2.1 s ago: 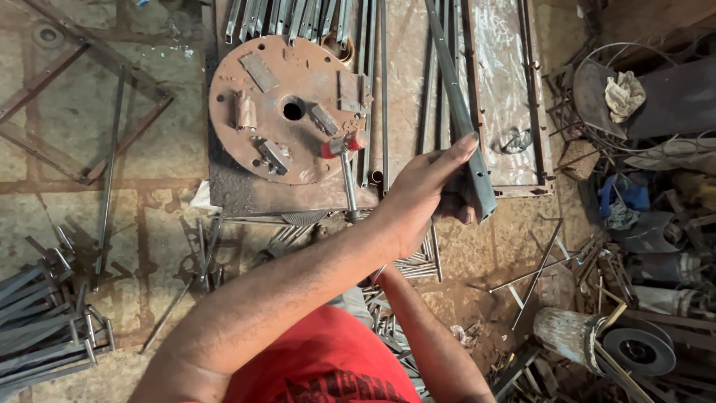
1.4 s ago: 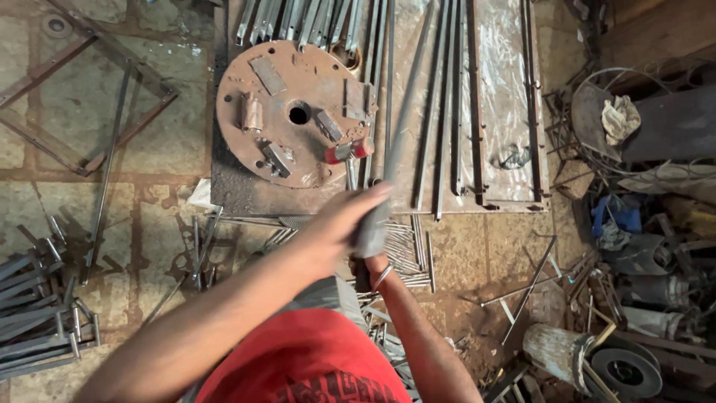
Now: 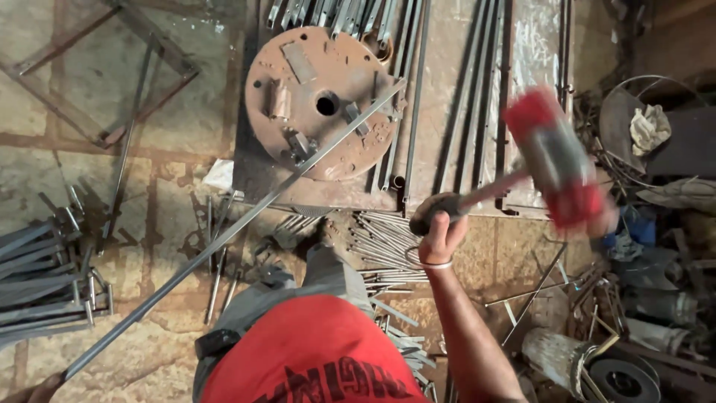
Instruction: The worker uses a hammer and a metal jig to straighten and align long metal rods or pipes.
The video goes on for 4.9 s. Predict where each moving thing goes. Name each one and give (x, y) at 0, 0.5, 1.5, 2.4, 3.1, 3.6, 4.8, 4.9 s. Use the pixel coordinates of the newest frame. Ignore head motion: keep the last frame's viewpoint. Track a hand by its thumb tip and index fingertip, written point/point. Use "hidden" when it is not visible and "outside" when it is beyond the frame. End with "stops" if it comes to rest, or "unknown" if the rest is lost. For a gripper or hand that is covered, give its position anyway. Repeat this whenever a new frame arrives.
red-headed mallet: (509, 181) (445, 168) (394, 188) (376, 189) (378, 190) (378, 191) (456, 248) (464, 255)
long square metal tube: (249, 212) (232, 224) (482, 132) (505, 129) (508, 132) (499, 132) (430, 81) (428, 77)
right hand: (437, 210)/(429, 201) (416, 216)/(412, 222) (436, 253)/(445, 223) (389, 246)/(398, 231) (369, 258)/(372, 241) (365, 248)/(373, 237) (440, 273)/(433, 280) (447, 278)/(439, 285)

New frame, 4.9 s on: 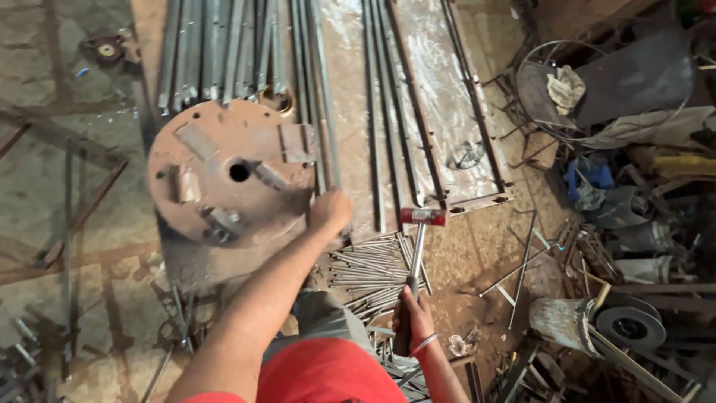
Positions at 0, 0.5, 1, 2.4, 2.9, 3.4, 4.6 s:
red-headed mallet: (416, 260) (438, 241) (425, 212) (383, 259) (382, 221) (361, 228) (403, 191)
long square metal tube: (374, 112) (376, 106) (396, 71) (354, 159) (289, 157) (295, 115) (257, 168)
left hand: (348, 200)/(339, 202) (380, 198)/(371, 200) (382, 191)/(378, 196) (369, 206)/(388, 223) (278, 251)/(282, 258) (221, 223)/(218, 233) (185, 293)/(184, 301)
right hand: (407, 288)/(402, 298) (431, 267)/(429, 277) (419, 237)/(422, 247) (378, 253)/(378, 253) (373, 248)/(377, 255) (357, 268)/(358, 273) (343, 249)/(339, 246)

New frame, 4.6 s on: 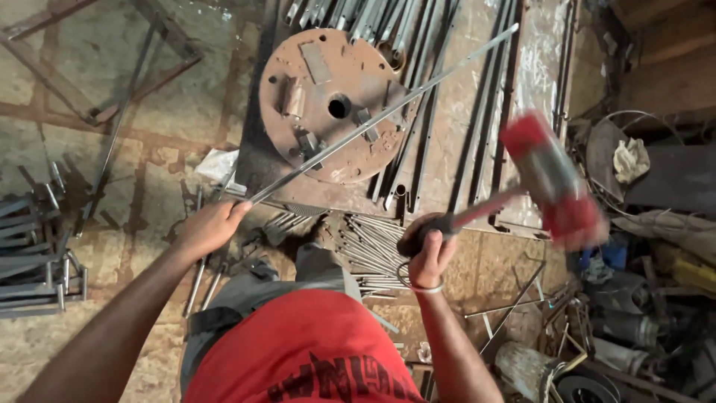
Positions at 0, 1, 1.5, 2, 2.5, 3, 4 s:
red-headed mallet: (509, 198) (379, 179) (382, 178) (384, 177) (383, 175) (384, 174) (405, 187)
long square metal tube: (375, 120) (525, 143) (541, 152) (540, 147) (547, 147) (543, 148) (523, 156)
left hand: (249, 206)/(239, 213) (507, 209)/(508, 234) (526, 191)/(528, 218) (527, 175)/(542, 203) (542, 177)/(555, 210) (538, 174)/(545, 208) (516, 199)/(515, 231)
right hand: (426, 227)/(417, 224) (391, 235)/(383, 219) (396, 228)/(384, 212) (380, 223)/(378, 214) (374, 233)/(372, 229) (369, 236)/(367, 234) (418, 191)/(411, 177)

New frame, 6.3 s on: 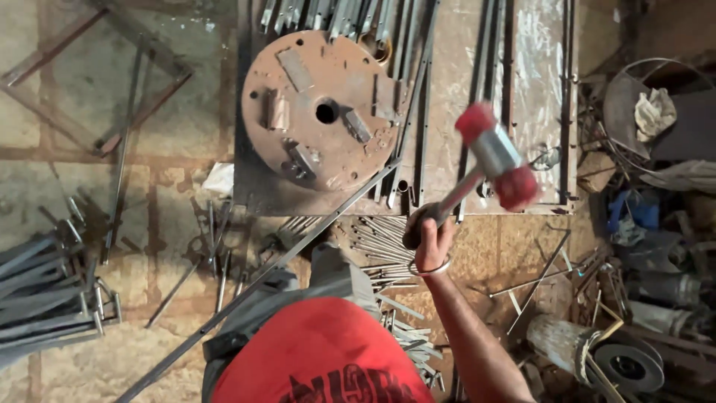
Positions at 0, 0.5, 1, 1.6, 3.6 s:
red-headed mallet: (468, 187) (416, 191) (429, 222) (435, 215) (452, 230)
long square metal tube: hidden (295, 227) (342, 171) (485, 187) (511, 234)
right hand: (429, 217)/(422, 213) (404, 227)/(396, 235) (412, 256)/(404, 263) (413, 244)/(414, 251) (476, 262)/(464, 252)

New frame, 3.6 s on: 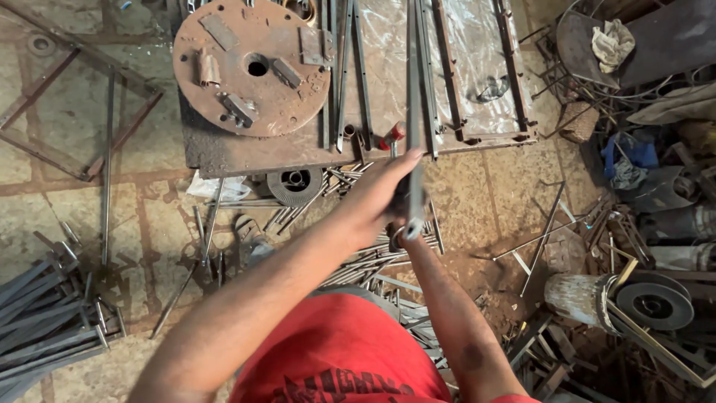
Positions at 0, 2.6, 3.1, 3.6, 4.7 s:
red-headed mallet: (394, 151) (415, 42) (445, 46) (345, 80) (398, 132)
long square metal tube: (414, 106) hidden hidden (197, 229) (428, 68)
right hand: (424, 178)/(410, 170) (366, 103)/(361, 105) (366, 98)/(363, 86) (346, 131)/(347, 146) (393, 181)/(394, 166)

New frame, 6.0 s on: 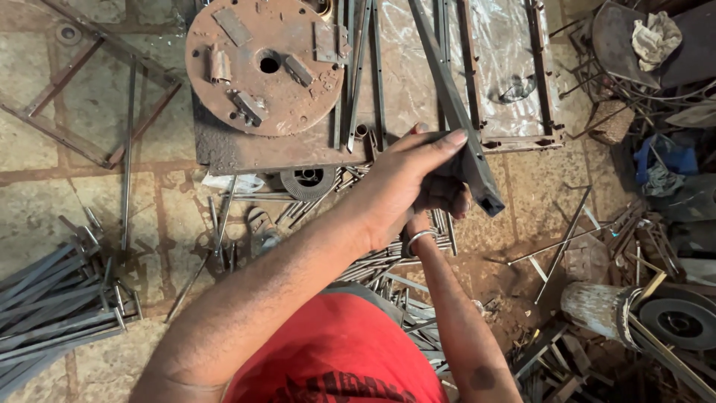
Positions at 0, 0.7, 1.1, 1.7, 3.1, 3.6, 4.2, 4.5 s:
red-headed mallet: (415, 213) (404, 145) (410, 150) (413, 175) (288, 115) (333, 101) (340, 112) (381, 148)
long square metal tube: (445, 90) (413, 94) (418, 103) (371, 110) (310, 24) (305, 39) (291, 56) (316, 63)
left hand: (455, 133)/(466, 156) (412, 142)/(433, 169) (429, 152)/(448, 186) (362, 174)/(371, 192) (235, 125)/(231, 139) (220, 149)/(214, 168) (211, 177)/(208, 191) (281, 166)/(288, 186)
right hand: (403, 199)/(408, 192) (421, 199)/(406, 189) (426, 216)/(417, 207) (407, 203)/(407, 211) (315, 145)/(324, 149) (325, 157)/(330, 170) (341, 163)/(338, 175) (376, 180)/(369, 195)

